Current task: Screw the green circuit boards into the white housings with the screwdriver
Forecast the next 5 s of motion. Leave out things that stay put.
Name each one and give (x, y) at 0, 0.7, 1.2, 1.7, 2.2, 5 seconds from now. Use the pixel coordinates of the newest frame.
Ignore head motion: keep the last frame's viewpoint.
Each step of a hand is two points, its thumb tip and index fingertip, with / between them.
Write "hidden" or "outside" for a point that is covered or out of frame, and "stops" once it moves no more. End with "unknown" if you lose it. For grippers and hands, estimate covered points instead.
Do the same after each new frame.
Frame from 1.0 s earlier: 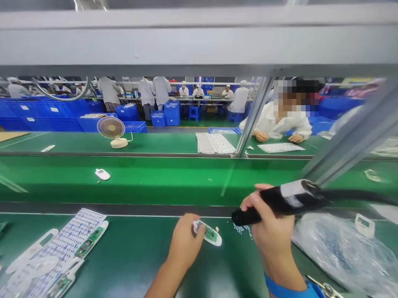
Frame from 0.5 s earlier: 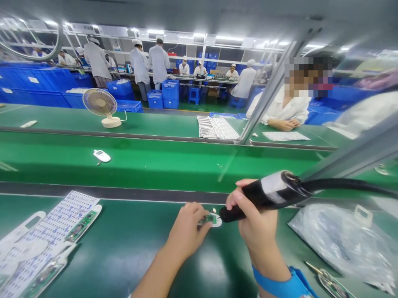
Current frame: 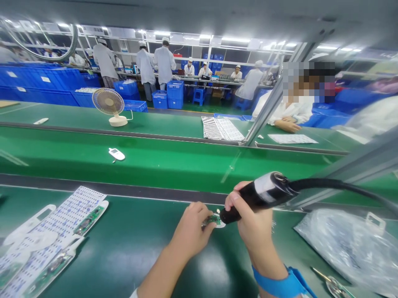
black electric screwdriver: (258, 196) (250, 192) (330, 200) (322, 199) (324, 200) (312, 193)
white housing with green circuit board: (213, 220) (214, 221) (214, 212) (206, 157) (211, 158) (261, 164)
white housing with green circuit board: (117, 154) (117, 154) (117, 154) (117, 154) (117, 154) (235, 224)
left hand: (212, 221)/(214, 217) (213, 222)/(214, 218) (208, 210)/(210, 206) (206, 157)/(204, 155) (199, 160)/(199, 158) (214, 223)/(215, 222)
right hand: (230, 190)/(236, 189) (220, 190)/(228, 195) (305, 184)/(301, 181) (304, 181)/(298, 183) (308, 182)/(300, 182) (291, 178)/(290, 182)

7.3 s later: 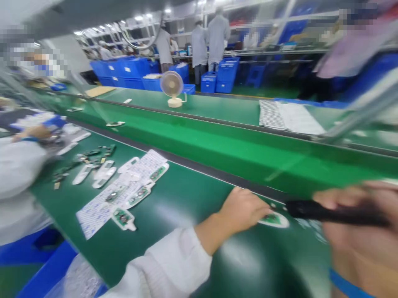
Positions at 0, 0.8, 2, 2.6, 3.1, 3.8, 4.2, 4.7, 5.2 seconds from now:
black electric screwdriver: (348, 213) outside hidden hidden outside (381, 206) (362, 200) (359, 199) outside
white housing with green circuit board: (270, 219) (274, 216) (266, 215) (266, 215) (266, 215) (269, 214) (269, 214) (270, 214) (265, 183)
left hand: (271, 211)/(267, 211) (262, 201)/(265, 209) (306, 225)/(292, 224) (317, 227)/(311, 224) (301, 230)/(295, 219) (265, 218)/(262, 213) (266, 220)/(267, 213) (267, 220)/(266, 214) (259, 185)/(257, 179)
right hand: (369, 192)/(370, 189) (356, 184)/(360, 186) unknown

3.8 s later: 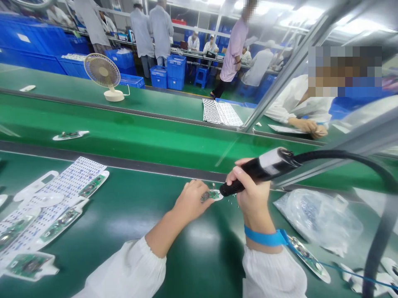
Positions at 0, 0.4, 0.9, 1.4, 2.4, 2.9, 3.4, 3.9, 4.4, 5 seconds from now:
black electric screwdriver: (260, 171) (253, 169) (253, 168) (287, 172) (282, 174) (277, 175) (277, 174) (278, 176) (276, 176) (269, 176)
white housing with green circuit board: (211, 195) (211, 195) (212, 195) (208, 170) (236, 141) stops
white housing with green circuit board: (71, 135) (71, 135) (71, 135) (71, 135) (71, 135) (71, 135) (137, 139) (204, 169) (206, 209) (197, 214)
left hand: (211, 199)/(209, 196) (212, 200)/(212, 194) (213, 200)/(212, 195) (206, 172)/(204, 168) (222, 194)/(223, 197) (222, 197)/(221, 194) (138, 144)/(139, 136) (182, 170)/(180, 169) (181, 183)/(171, 190) (178, 204)/(183, 196)
right hand: (235, 166)/(238, 164) (228, 168)/(233, 169) (226, 169)/(234, 171) (264, 166)/(264, 163) (272, 166)/(268, 164) (268, 165)/(264, 163) (269, 163)/(264, 163) (271, 163)/(265, 162) (273, 164)/(264, 162) (264, 165)/(259, 163)

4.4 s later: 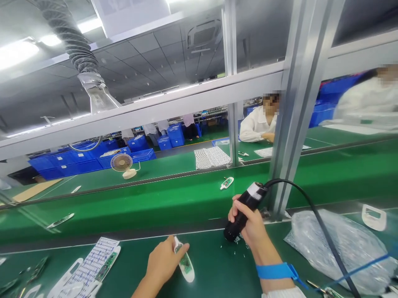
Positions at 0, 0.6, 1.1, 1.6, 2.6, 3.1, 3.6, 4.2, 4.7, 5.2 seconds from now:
black electric screwdriver: (245, 210) (239, 212) (227, 209) (220, 212) (229, 210) (312, 209) (303, 211) (307, 209) (245, 199) (221, 210)
white housing with green circuit board: (184, 260) (182, 264) (212, 249) (213, 252) (215, 252) (215, 254) (216, 255) (216, 255) (216, 255) (212, 251)
white housing with green circuit board: hidden hidden hidden hidden (212, 187) (242, 180) (243, 194) (253, 193) (139, 255) (135, 262)
left hand: (183, 242)/(175, 254) (183, 271)/(187, 258) (214, 255)/(213, 245) (213, 254)/(214, 251) (214, 251)/(219, 259) (254, 191)/(248, 188) (240, 197)/(238, 195) (254, 198)/(251, 191) (138, 260)/(136, 253) (215, 254)/(210, 240)
right hand: (235, 200)/(235, 199) (229, 203)/(230, 202) (211, 210)/(214, 206) (205, 215)/(208, 210) (221, 208)/(219, 204) (308, 207)/(294, 203) (298, 204)/(285, 202) (295, 204)/(286, 200) (224, 200)/(229, 191) (205, 210)/(210, 207)

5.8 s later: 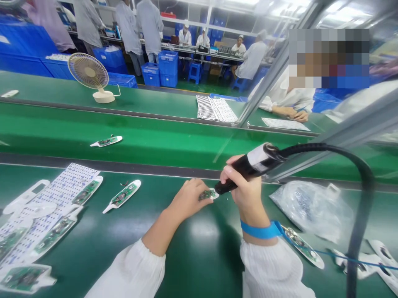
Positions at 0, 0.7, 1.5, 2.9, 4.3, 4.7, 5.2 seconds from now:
black electric screwdriver: (249, 168) (245, 166) (265, 162) (268, 167) (255, 168) (240, 169) (255, 170)
white housing with green circuit board: (207, 195) (208, 194) (219, 192) (237, 148) stops
white housing with green circuit board: (106, 142) (106, 142) (106, 142) (106, 142) (206, 200) (201, 199) (198, 200)
left hand: (211, 199)/(209, 194) (211, 198)/(208, 195) (209, 196)/(207, 191) (222, 199)/(222, 203) (203, 199)/(203, 197) (204, 199)/(202, 198) (206, 198)/(207, 195)
right hand: (224, 166)/(230, 163) (221, 166)/(228, 168) (245, 157)/(245, 151) (247, 165)/(246, 161) (225, 168)/(229, 164) (215, 169)/(220, 166) (228, 174)/(230, 169)

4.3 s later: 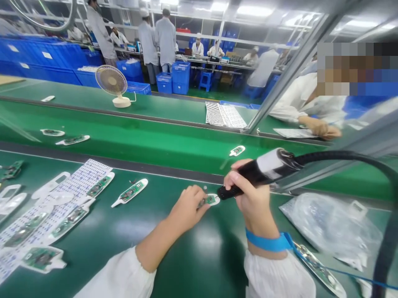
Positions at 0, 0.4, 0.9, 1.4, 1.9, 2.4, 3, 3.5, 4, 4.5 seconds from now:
black electric screwdriver: (260, 172) (245, 173) (260, 174) (259, 174) (251, 173) (245, 172) (247, 171) (280, 169) (284, 172) (289, 172)
white housing with green circuit board: (208, 200) (205, 199) (202, 199) (200, 199) (204, 199) (205, 199) (208, 198) (211, 146) (224, 143) (224, 143)
left hand: (207, 203)/(207, 201) (208, 204)/(206, 202) (210, 203)/(211, 199) (207, 200)/(207, 203) (209, 206)/(205, 199) (209, 204)/(206, 200) (209, 205)/(205, 201) (206, 149)/(203, 147) (216, 182)/(214, 179) (215, 191)/(217, 195)
right hand: (230, 171)/(234, 168) (219, 172)/(225, 170) (232, 177)/(234, 172) (230, 176)/(232, 171) (223, 171)/(229, 170) (217, 172)/(225, 175) (217, 174)/(226, 175) (253, 164)/(258, 162) (262, 163)/(264, 161) (263, 165)/(266, 162)

